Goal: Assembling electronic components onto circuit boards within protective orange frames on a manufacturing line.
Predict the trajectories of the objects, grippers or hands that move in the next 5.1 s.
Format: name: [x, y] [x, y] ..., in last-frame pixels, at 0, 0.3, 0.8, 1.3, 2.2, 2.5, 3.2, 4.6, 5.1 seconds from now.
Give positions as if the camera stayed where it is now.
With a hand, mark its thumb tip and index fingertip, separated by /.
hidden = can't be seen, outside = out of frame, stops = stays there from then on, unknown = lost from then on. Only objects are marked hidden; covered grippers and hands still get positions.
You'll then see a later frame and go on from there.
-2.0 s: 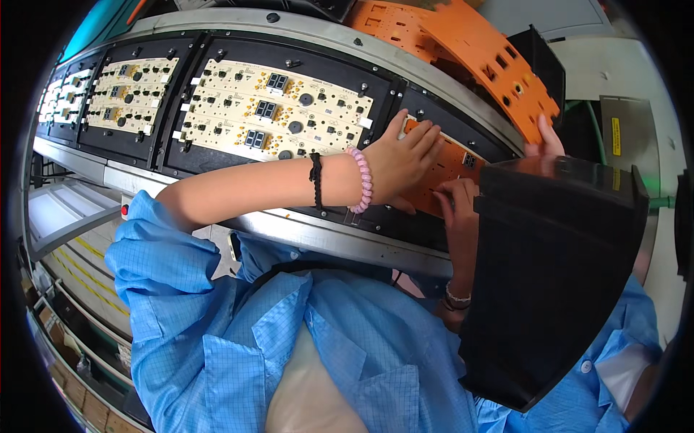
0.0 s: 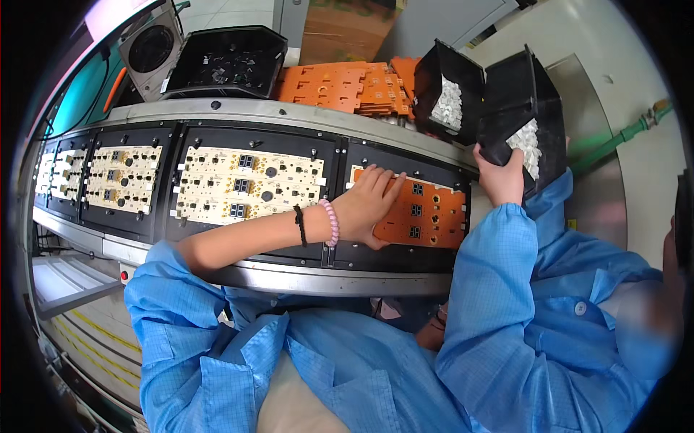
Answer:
orange perforated cover plate: [412, 210] [414, 209] [380, 202] [332, 118] [336, 107] [334, 107] [302, 100] [387, 81] [384, 72]
black carrier tray with circuit boards: [406, 214] [406, 214] [406, 214] [406, 214] [406, 214] [406, 214] [406, 214] [380, 203] [379, 199]
left hand: [386, 244]/[405, 175] [387, 242]/[406, 174] [348, 241]/[368, 160] [298, 165]/[302, 84] [289, 160]/[290, 74] [287, 159]/[291, 73] [261, 156]/[256, 70] [358, 115]/[357, 54] [353, 99]/[357, 48]
right hand: [493, 152]/[495, 146] [484, 151]/[459, 140] [406, 171]/[436, 149] [487, 139]/[469, 135] [466, 155]/[489, 143] [456, 151]/[483, 142] [425, 113]/[449, 105] [452, 171]/[457, 165] [443, 204]/[451, 202]

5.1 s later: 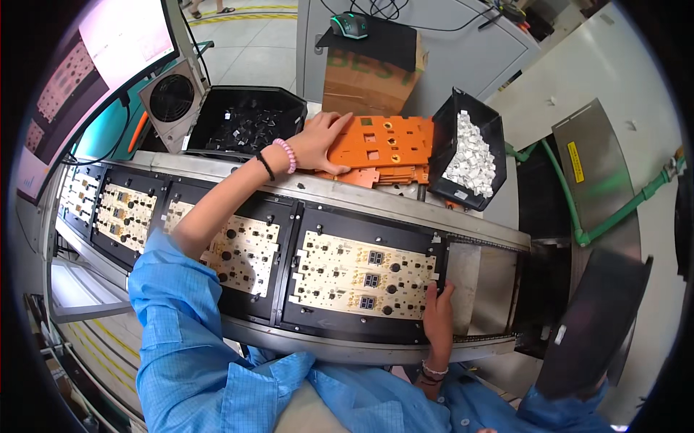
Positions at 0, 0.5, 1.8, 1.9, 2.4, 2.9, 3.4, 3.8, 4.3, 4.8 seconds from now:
orange perforated cover plate: [375, 141] [369, 155] [362, 153] stops
left hand: [344, 169]/[350, 112] [341, 182]/[348, 124] [282, 326]/[288, 314] [281, 328]/[287, 315] [279, 330]/[279, 319] [282, 326]/[273, 317] [280, 324]/[273, 317] [276, 324]/[284, 314] [281, 323]/[279, 315] [276, 323]/[272, 317]
right hand: [431, 283]/[443, 278] [434, 286]/[443, 282] [441, 296]/[440, 289] [441, 296]/[440, 290] [448, 278]/[446, 270] [464, 178]/[457, 164] [425, 208]/[420, 198] [461, 163]/[446, 161] [428, 165]/[438, 157] [436, 166]/[447, 165]

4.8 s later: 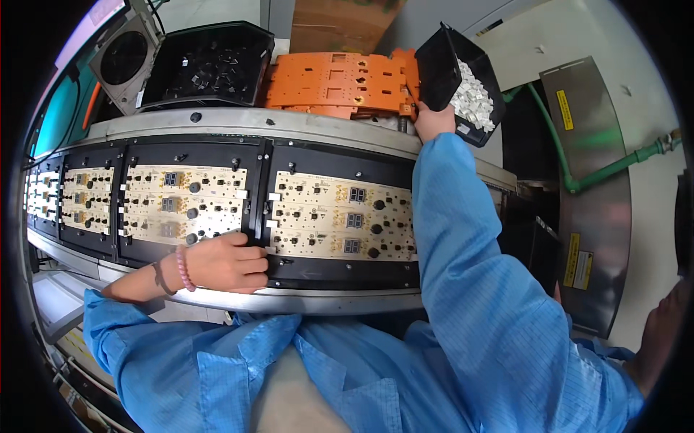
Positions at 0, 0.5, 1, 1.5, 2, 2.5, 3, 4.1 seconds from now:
left hand: [256, 282]/[252, 276] [259, 282]/[256, 277] [258, 281]/[256, 274] [278, 242]/[278, 191] [273, 242]/[280, 195] [269, 267]/[272, 221] [269, 295]/[271, 250] [342, 298]/[354, 245]
right hand: [418, 100]/[430, 100] [476, 158]/[479, 143] [432, 181]/[416, 183] [424, 196]/[413, 188] [415, 214]/[412, 185] [410, 235]/[418, 195] [411, 258]/[422, 211] [369, 239]/[373, 194]

